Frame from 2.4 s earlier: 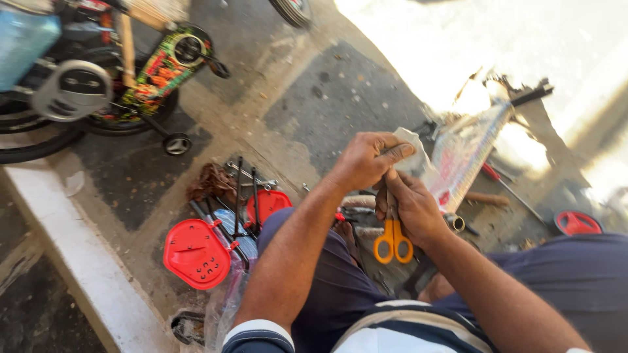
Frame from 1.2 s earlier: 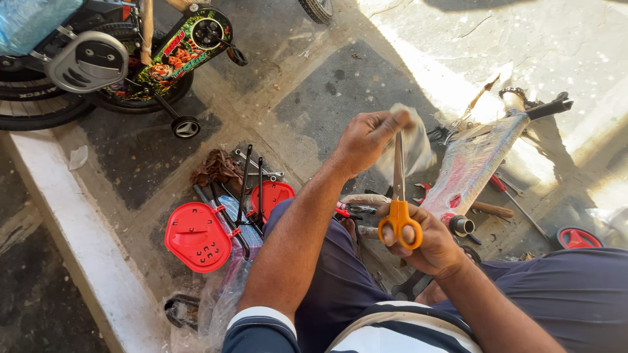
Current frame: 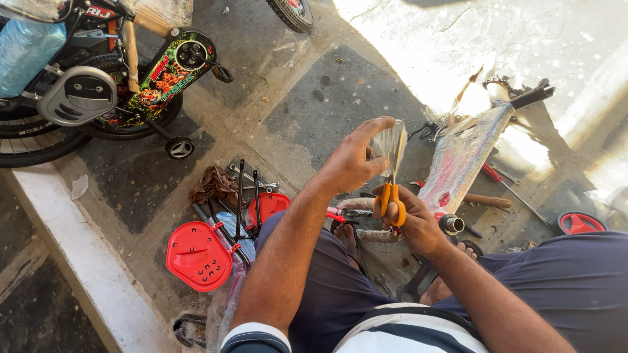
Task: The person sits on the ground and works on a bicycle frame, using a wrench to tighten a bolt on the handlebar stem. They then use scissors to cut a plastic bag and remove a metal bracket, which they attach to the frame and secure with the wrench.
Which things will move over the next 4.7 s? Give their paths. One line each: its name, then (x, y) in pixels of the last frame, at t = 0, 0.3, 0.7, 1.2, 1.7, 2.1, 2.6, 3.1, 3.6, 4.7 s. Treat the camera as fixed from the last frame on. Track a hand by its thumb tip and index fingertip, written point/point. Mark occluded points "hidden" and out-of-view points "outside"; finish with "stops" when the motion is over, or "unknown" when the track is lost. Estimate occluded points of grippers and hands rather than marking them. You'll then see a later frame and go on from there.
orange-handled scissors: (392, 184) (391, 185) (398, 184) (379, 209) (393, 272) (392, 284) stops
small clear plastic bag: (390, 147) (386, 148) (388, 150) (385, 155) (380, 148) (385, 161) (429, 176) (577, 217) (606, 236) (534, 168)
metal bracket with ring hole: hidden hidden hidden hidden hidden hidden hidden hidden (554, 246) (569, 228)
left hand: (386, 162)/(391, 119) (384, 164)/(389, 116) (387, 169)/(391, 120) (382, 163)/(378, 104) (382, 148)/(375, 98) (387, 149)/(386, 105) (424, 175)/(434, 128) (539, 191)/(537, 186) (597, 190)/(587, 184) (518, 148)/(509, 141)
right hand: (391, 206)/(376, 194) (392, 207)/(374, 196) (405, 202)/(377, 193) (382, 232)/(365, 218) (406, 278)/(403, 268) (368, 265)/(365, 255) (419, 164)/(415, 151) outside/(596, 184) (607, 232)/(581, 213) (574, 235)/(567, 231)

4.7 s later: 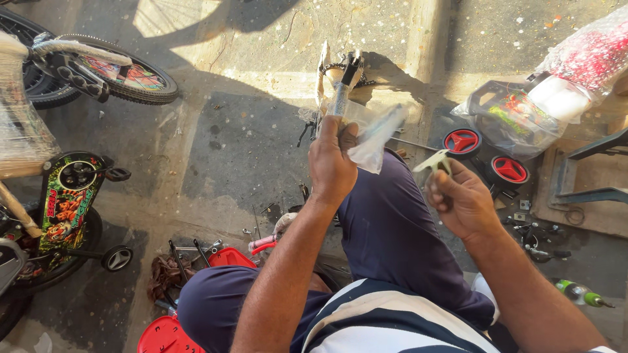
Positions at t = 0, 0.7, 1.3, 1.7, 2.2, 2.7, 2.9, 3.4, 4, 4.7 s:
small clear plastic bag: (375, 137) (391, 168) (388, 173) (398, 189) (378, 171) (384, 160) (378, 159) (389, 146) (479, 224) (289, 207)
metal bracket with ring hole: (435, 167) (437, 141) (425, 147) (412, 156) (428, 154) (414, 187) (452, 148) (537, 136) (496, 178) (492, 146)
flat metal strip: hidden hidden hidden hidden hidden (414, 163) (401, 152) (430, 175) (463, 201) hidden
left hand: (353, 128)/(345, 125) (363, 146)/(355, 144) (362, 147)/(354, 144) (374, 160)/(371, 155) (354, 149)/(350, 145) (372, 145)/(369, 138) (357, 141)/(351, 138) (371, 155)/(377, 141) (474, 213)/(477, 189) (268, 217)/(261, 196)
right hand: (440, 172)/(436, 170) (428, 148)/(429, 150) (416, 157)/(412, 158) (410, 168)/(397, 165) (423, 168)/(424, 168) (410, 164)/(403, 167) (485, 153)/(445, 152) (536, 145)/(532, 150) (497, 191)/(485, 189) (514, 138)/(491, 159)

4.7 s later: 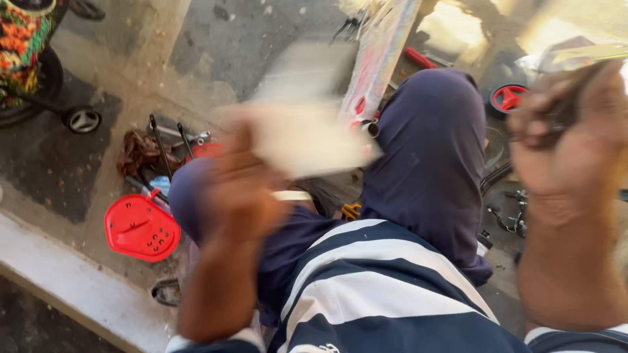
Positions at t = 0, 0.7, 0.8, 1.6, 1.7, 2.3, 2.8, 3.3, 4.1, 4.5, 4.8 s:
metal bracket with ring hole: (569, 98) hidden hidden hidden hidden (492, 97) (371, 151) (376, 189) (332, 157) (326, 158) (318, 152)
flat metal strip: hidden hidden hidden (165, 221) (221, 202) (315, 167) (366, 185) hidden hidden hidden hidden
plastic-wrapped bicycle frame: (383, 54) (383, 54) (383, 54) (383, 54) (383, 54) (383, 54) (383, 54) (383, 54) (383, 54) (383, 54) (282, 56)
left hand: (280, 146)/(275, 117) (191, 289)/(163, 278) (181, 270)/(156, 263) (100, 174)/(100, 169) (188, 166)/(175, 151) (349, 156)/(337, 133) (375, 227)/(372, 179) (368, 234)/(361, 225) (329, 168)/(335, 169) (330, 175)/(327, 170) (320, 167)/(318, 163)
right hand: (606, 92)/(561, 114) (441, 185)/(446, 185) (443, 187)/(448, 186) (458, 180)/(464, 173) (447, 174)/(451, 168) (481, 112)/(478, 99) (359, 146)/(361, 139) (374, 227)/(371, 229) (456, 169)/(464, 159) (396, 102)/(380, 47) (334, 128)/(308, 106)

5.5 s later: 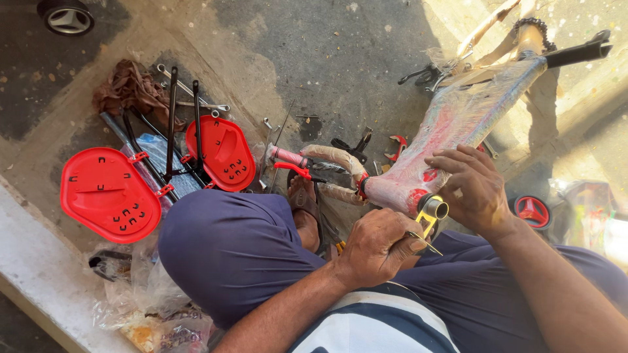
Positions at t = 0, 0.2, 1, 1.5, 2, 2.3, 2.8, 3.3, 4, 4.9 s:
metal bracket with ring hole: (427, 224) (428, 223) (424, 220) (420, 201) (432, 183) (426, 187) (420, 186) (419, 192) (415, 191) (420, 189)
plastic-wrapped bicycle frame: (466, 120) (468, 120) (474, 108) (480, 104) (452, 126) (451, 127) (484, 104) (496, 95) (507, 92) (512, 90)
left hand: (424, 247)/(419, 236) (425, 246)/(419, 238) (415, 233)/(414, 231) (409, 195)/(409, 200) (420, 179)/(420, 180) (411, 178)/(412, 182) (412, 178)/(412, 184) (415, 182)/(419, 180) stops
right hand: (430, 184)/(446, 177) (432, 185)/(439, 175) (431, 177)/(419, 161) (432, 176)/(432, 158) (475, 165)/(498, 141) (445, 180)/(443, 173) (422, 184)/(417, 179) (477, 159)/(479, 135) (451, 208)/(440, 180) (443, 204)/(433, 168)

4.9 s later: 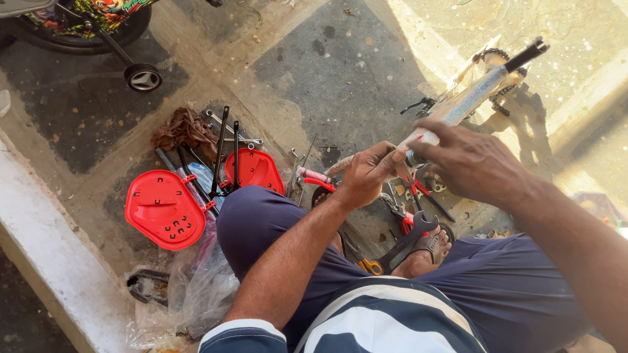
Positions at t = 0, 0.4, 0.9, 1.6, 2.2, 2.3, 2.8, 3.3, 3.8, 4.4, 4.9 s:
left hand: (398, 153)/(404, 163) (397, 152)/(403, 160) (397, 152)/(401, 162) (393, 150)/(397, 161) (395, 152)/(398, 162) (394, 151)/(397, 162) (397, 152)/(399, 162) (398, 153)/(400, 163) (396, 154)/(398, 164) (412, 173)/(401, 164) (409, 169)/(398, 163)
right hand: (418, 164)/(407, 139) (425, 170)/(411, 146) (418, 158)/(417, 134) (408, 159)/(428, 152) (404, 155)/(423, 149) (407, 159)/(431, 159) (405, 157)/(425, 151) (411, 163)/(418, 144) (414, 160)/(417, 144) (409, 158)/(433, 159) (414, 161)/(418, 143)

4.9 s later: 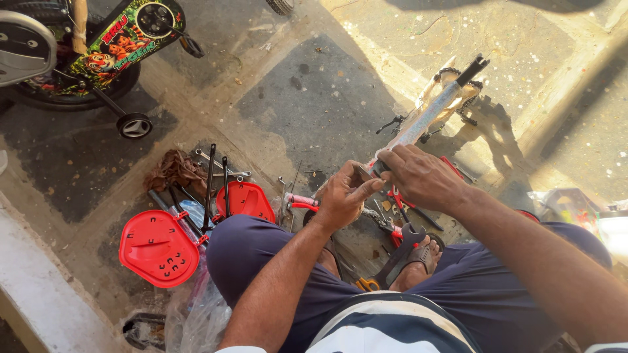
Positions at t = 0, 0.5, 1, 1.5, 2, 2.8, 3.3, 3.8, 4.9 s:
right hand: (382, 174)/(385, 158) (380, 174)/(383, 157) (380, 173)/(385, 156) (381, 174)/(382, 156) (373, 169)/(390, 154) (379, 174)/(388, 160) (380, 175)/(393, 156) (382, 173)/(404, 170) (376, 171)/(387, 159)

